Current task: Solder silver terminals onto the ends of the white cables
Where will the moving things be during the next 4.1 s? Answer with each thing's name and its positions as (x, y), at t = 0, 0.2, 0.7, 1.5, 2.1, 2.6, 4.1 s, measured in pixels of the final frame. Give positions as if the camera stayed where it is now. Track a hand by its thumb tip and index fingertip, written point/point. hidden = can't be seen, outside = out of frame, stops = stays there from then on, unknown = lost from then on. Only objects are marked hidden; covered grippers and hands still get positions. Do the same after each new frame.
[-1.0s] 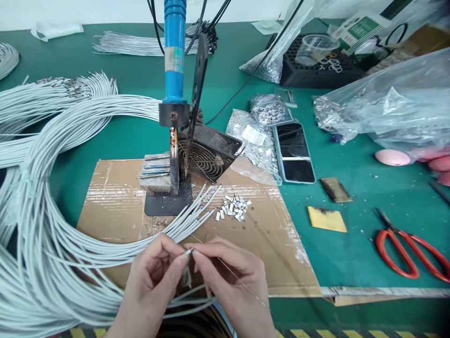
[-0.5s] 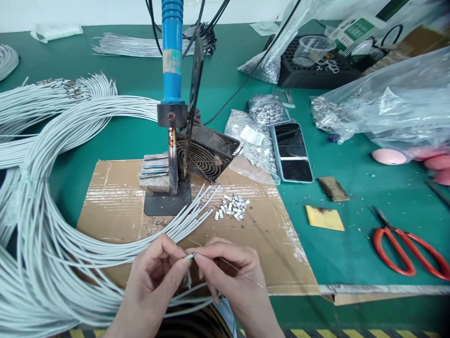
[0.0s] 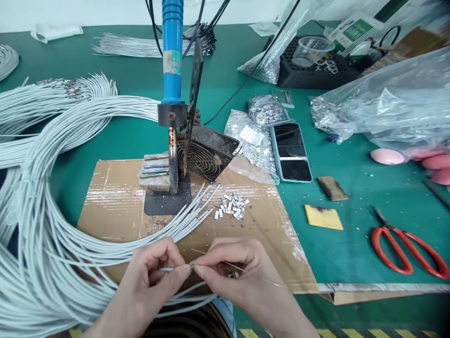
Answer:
white cable (first): (169, 269) (169, 268) (176, 260) (166, 264) (151, 254) (158, 250) (161, 252)
thin solder wire: (238, 269) (241, 273) (216, 273) (241, 270) (265, 248) (250, 255) (230, 271)
small silver terminal (first): hidden hidden hidden hidden hidden (210, 225) (187, 246)
left hand: (195, 258)/(179, 281) (200, 261)/(180, 277) (194, 242)/(186, 255) (195, 252)/(184, 261) (180, 243)/(171, 247) (181, 238)/(174, 243) (186, 237)/(176, 248)
right hand: (195, 266)/(187, 275) (196, 264)/(186, 277) (195, 259)/(187, 255) (201, 250)/(191, 256) (224, 221)/(222, 236) (213, 224)/(211, 228) (190, 245)/(183, 240)

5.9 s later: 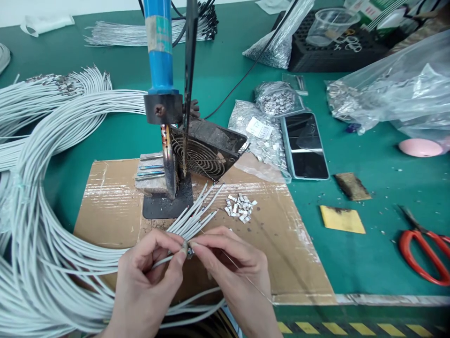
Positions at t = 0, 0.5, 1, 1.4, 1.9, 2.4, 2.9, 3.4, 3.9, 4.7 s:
white cable (first): (163, 261) (162, 252) (152, 235) (149, 222) stops
thin solder wire: (242, 272) (235, 269) (227, 266) (221, 247) stops
small silver terminal (first): (191, 251) (191, 238) (178, 218) (176, 206) stops
left hand: (190, 251)/(183, 258) (185, 240)/(181, 247) (173, 221)/(171, 229) (171, 207)/(169, 212) stops
right hand: (193, 244)/(188, 244) (225, 236)/(216, 243) (196, 230)/(197, 248) (193, 216)/(195, 231) (192, 213)/(194, 230) (192, 213)/(195, 229) (192, 213)/(195, 229) (191, 213)/(193, 228) (190, 213)/(191, 227) (189, 213)/(189, 226)

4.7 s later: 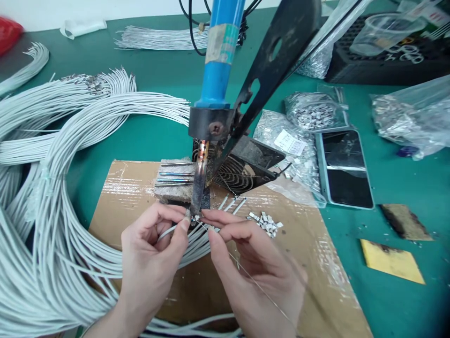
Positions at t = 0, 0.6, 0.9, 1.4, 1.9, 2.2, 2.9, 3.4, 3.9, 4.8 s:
white cable (first): (167, 232) (168, 232) (167, 232) (167, 232) (168, 232) (168, 234) (166, 233) (170, 251) (174, 285) hidden
thin solder wire: (251, 278) (249, 275) (249, 276) (248, 274) (250, 280) (249, 281) (247, 284) (248, 295) (366, 296) (310, 322)
small silver terminal (first): (196, 218) (196, 218) (196, 218) (196, 218) (197, 219) (197, 219) (195, 219) (199, 238) hidden hidden
left hand: (189, 220)/(188, 225) (189, 222)/(188, 226) (186, 220)/(186, 226) (188, 221)/(187, 227) (189, 222)/(187, 228) (189, 220)/(187, 227) (187, 221)/(187, 227) (191, 240)/(190, 252) (179, 291)/(194, 286) (224, 315)/(216, 331)
right hand: (211, 230)/(212, 246) (211, 229)/(212, 245) (210, 229)/(211, 244) (209, 230)/(211, 244) (208, 229)/(209, 242) (208, 230)/(208, 243) (205, 235)/(206, 244) (252, 229)/(250, 233) (396, 272)/(309, 250) (258, 271)/(241, 280)

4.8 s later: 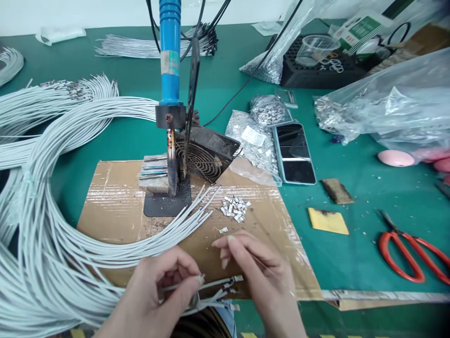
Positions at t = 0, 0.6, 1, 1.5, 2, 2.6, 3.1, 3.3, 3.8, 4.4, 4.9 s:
white cable (second): (172, 287) (175, 262) (163, 275) (175, 266) (172, 260) (172, 268) (161, 273) (164, 273) (156, 264) (156, 262) (161, 261)
thin solder wire: (262, 264) (226, 267) (240, 273) (231, 274) (223, 265) (220, 260) (233, 269) (233, 276) (255, 269) (255, 270) (229, 262)
small silver terminal (second): (224, 230) (224, 230) (224, 230) (224, 230) (224, 230) (224, 230) (224, 230) (224, 230) (221, 230) (218, 229) (186, 249)
left hand: (201, 274)/(195, 289) (193, 253)/(177, 273) (196, 261)/(180, 276) (189, 254)/(178, 279) (183, 251)/(174, 277) (192, 256)/(173, 280) (189, 262)/(176, 281) (184, 254)/(179, 277) (185, 241)/(174, 251) (186, 242)/(175, 251) (184, 244)/(178, 252)
right hand: (226, 236)/(215, 247) (185, 251)/(177, 251) (203, 247)/(193, 251) (194, 244)/(191, 254) (183, 254)/(176, 252) (182, 263)/(184, 270) (190, 261)/(185, 278) (188, 253)/(186, 270) (217, 229)/(216, 230) (218, 231)/(213, 230) (186, 243)/(179, 248)

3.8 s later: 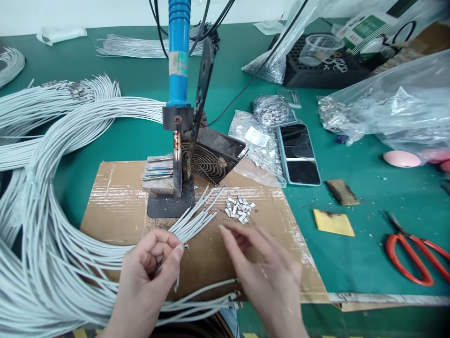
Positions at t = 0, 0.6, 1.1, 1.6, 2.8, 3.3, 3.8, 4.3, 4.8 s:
thin solder wire: (262, 272) (262, 273) (236, 266) (230, 284) (242, 260) stops
small silver terminal (second): (225, 232) (222, 231) (192, 251) (189, 245) (195, 245) (195, 249) (195, 250) (195, 242) (193, 243)
right hand: (221, 231)/(221, 232) (223, 233)/(218, 232) (191, 246)/(184, 251) (191, 249)/(182, 255) (197, 237)/(192, 237) (196, 243)/(189, 247) (196, 241)/(190, 249) (198, 237)/(194, 242) (192, 239)/(188, 236)

